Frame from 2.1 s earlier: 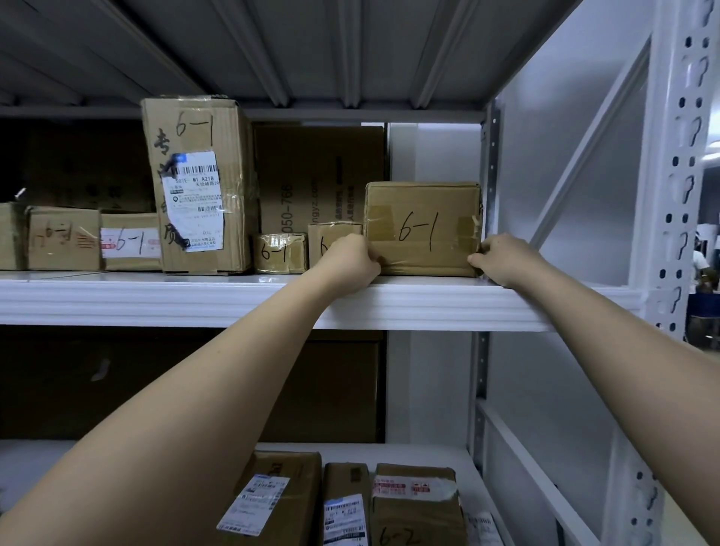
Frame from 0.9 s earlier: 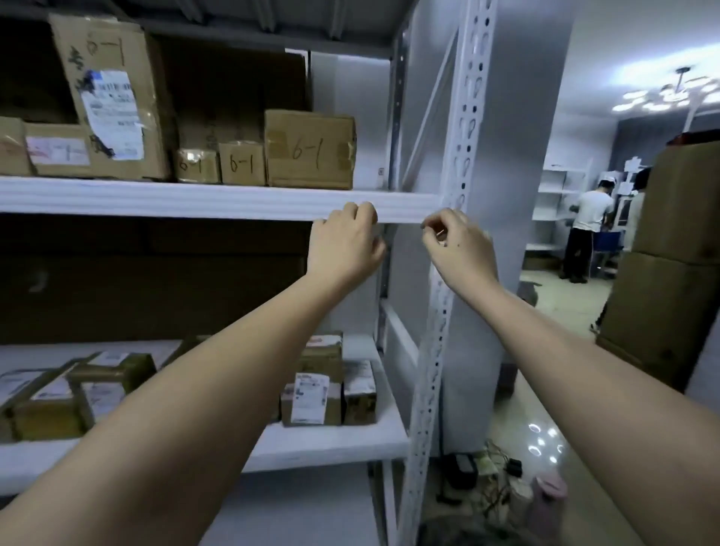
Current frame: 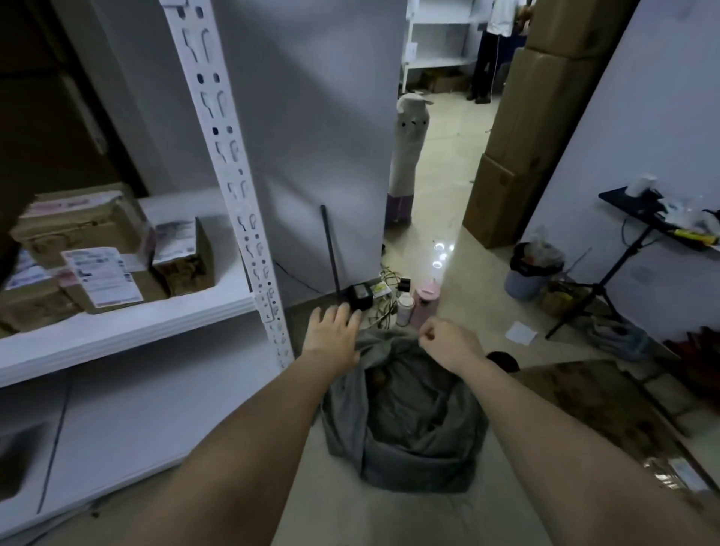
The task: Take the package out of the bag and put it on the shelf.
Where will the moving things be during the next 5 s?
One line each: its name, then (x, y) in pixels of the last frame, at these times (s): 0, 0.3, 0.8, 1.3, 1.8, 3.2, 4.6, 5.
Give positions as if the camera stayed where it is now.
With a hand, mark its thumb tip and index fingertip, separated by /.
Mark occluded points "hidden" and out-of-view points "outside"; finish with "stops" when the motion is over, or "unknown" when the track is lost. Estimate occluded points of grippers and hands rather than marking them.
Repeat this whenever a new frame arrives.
grey-green woven sack: (405, 414) (405, 414) (405, 414) (405, 414) (404, 391) (387, 397) (401, 396) (401, 396)
small narrow cardboard package marked 6-3: hidden hidden hidden hidden hidden (346, 415) (361, 405) (387, 391)
left hand: (361, 345)/(358, 303) (363, 343)/(358, 316) (387, 343)/(378, 328) (387, 405)/(379, 396) (360, 410)/(346, 396) (341, 407)/(337, 399) (358, 399)/(361, 396) (382, 398)/(369, 382)
right hand: (420, 337)/(419, 339) (421, 364)/(430, 370) (430, 334)/(435, 336) (409, 393)/(408, 389) (366, 386)/(366, 385) (359, 384)/(350, 362) (357, 392)/(357, 386) (386, 383)/(390, 379)

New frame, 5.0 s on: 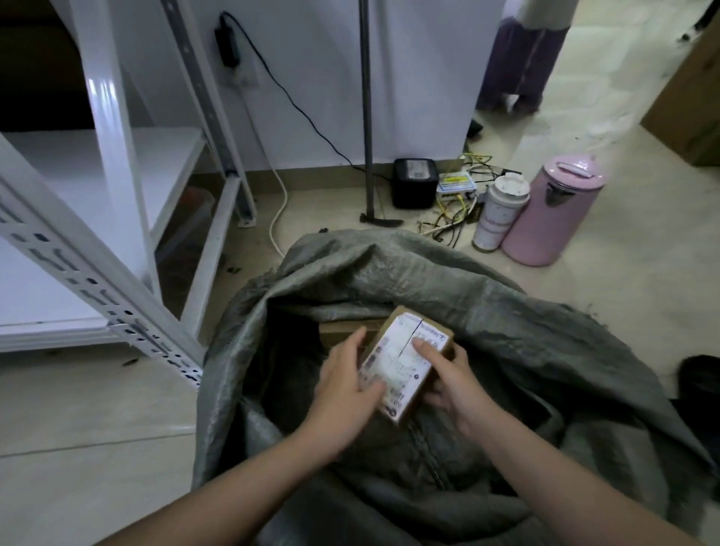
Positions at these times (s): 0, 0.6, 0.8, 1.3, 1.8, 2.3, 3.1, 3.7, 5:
small narrow cardboard package marked 6-3: (404, 362) (377, 336) (372, 343) (391, 330) (363, 344) (364, 298) hidden hidden hidden
left hand: (383, 380)/(363, 324) (374, 370)/(353, 315) (370, 372)/(355, 315) (387, 369)/(340, 308) (330, 313)/(353, 318) (343, 279)/(336, 275) unknown
right hand: (410, 342)/(428, 337) (437, 314)/(424, 311) (421, 311)/(403, 307) (400, 345)/(417, 286) (385, 366)/(374, 312) (379, 289)/(398, 290) unknown

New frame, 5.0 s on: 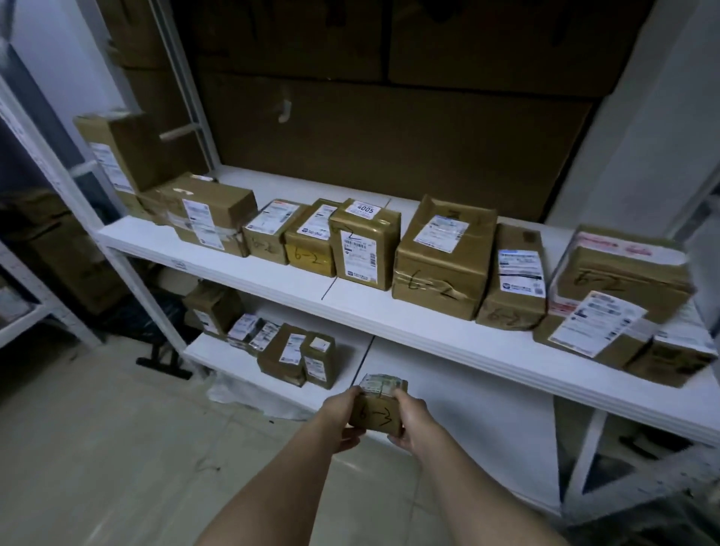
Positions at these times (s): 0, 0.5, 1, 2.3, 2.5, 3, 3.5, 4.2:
small narrow cardboard package marked 6-3: (379, 405) (321, 380) (326, 398) (349, 378) stops
left hand: (361, 387)/(365, 404) (291, 355)/(294, 368) (304, 391)/(304, 400) (329, 398)/(325, 394) (332, 398)/(331, 393) (334, 397)/(331, 388) (319, 404)/(319, 406) (313, 379)/(311, 386)
right hand: (389, 390)/(390, 402) (322, 370)/(325, 384) (326, 399)/(325, 405) (347, 389)/(359, 390) (347, 387)/(355, 387) (347, 384)/(351, 385) (354, 393)/(353, 402) (343, 402)/(332, 406)

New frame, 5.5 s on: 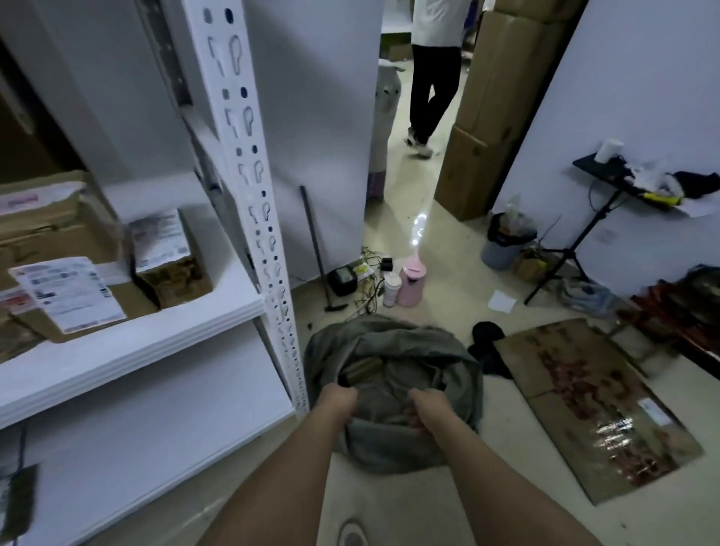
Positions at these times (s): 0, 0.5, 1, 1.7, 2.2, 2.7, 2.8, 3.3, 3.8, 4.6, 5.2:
larger cardboard package marked 6-3: (362, 369) (362, 369) (362, 369) (366, 365) (389, 357) (388, 333) (391, 331) (395, 310) (395, 316) (405, 330) (387, 358)
left hand: (353, 394)/(341, 396) (368, 338)/(365, 350) (369, 339)/(372, 345) (361, 371)/(351, 377) (371, 356)/(363, 366) (372, 345)/(362, 351) (375, 342)/(364, 347) (380, 311)/(392, 322) (402, 329)/(364, 322) (378, 360)/(367, 314) (361, 351)/(371, 365)
right hand: (411, 395)/(407, 404) (413, 339)/(413, 347) (395, 342)/(398, 349) (379, 360)/(384, 358) (404, 339)/(409, 344) (405, 325)/(420, 323) (404, 329)/(419, 314) (409, 329)/(396, 312) (418, 298)/(406, 310) (419, 295)/(406, 319) (395, 334)/(383, 351)

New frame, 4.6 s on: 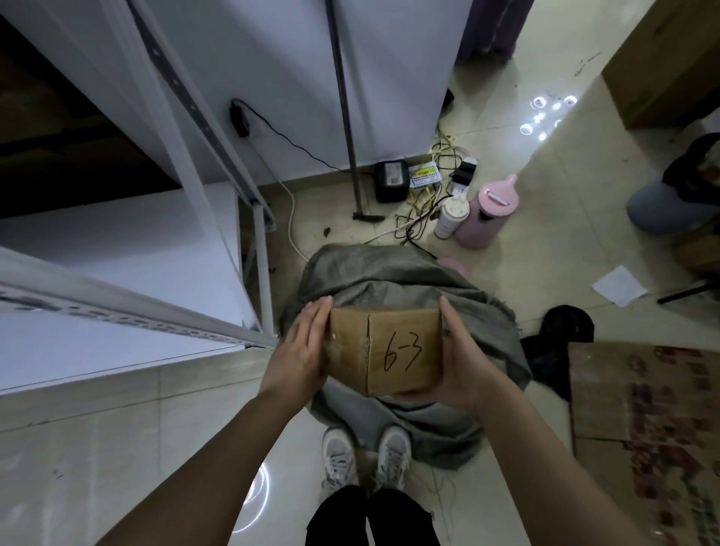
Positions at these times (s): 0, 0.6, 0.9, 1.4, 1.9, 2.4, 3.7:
larger cardboard package marked 6-3: (385, 350) (319, 398) (195, 516) outside outside outside outside
left hand: (325, 374)/(327, 298) (268, 378)/(293, 394) (119, 505)/(160, 516) outside outside outside outside
right hand: (440, 299)/(398, 329) (345, 369)/(322, 380) (207, 501)/(187, 504) outside outside outside outside

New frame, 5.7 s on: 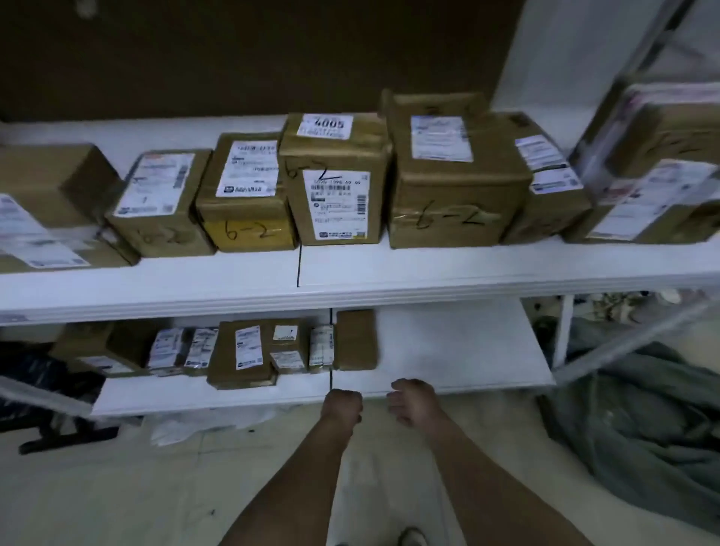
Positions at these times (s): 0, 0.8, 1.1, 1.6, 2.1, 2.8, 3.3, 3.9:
grey-green woven sack: (641, 422) (641, 422) (641, 422) (641, 422) (641, 422) (641, 422) (630, 406) (620, 397)
left hand: (358, 396)/(363, 397) outside outside outside outside outside/(695, 381) (624, 388)/(620, 378) (588, 361)/(600, 339)
right hand: (396, 391)/(405, 389) outside outside outside outside outside (625, 376)/(617, 369) (623, 373)/(613, 358)

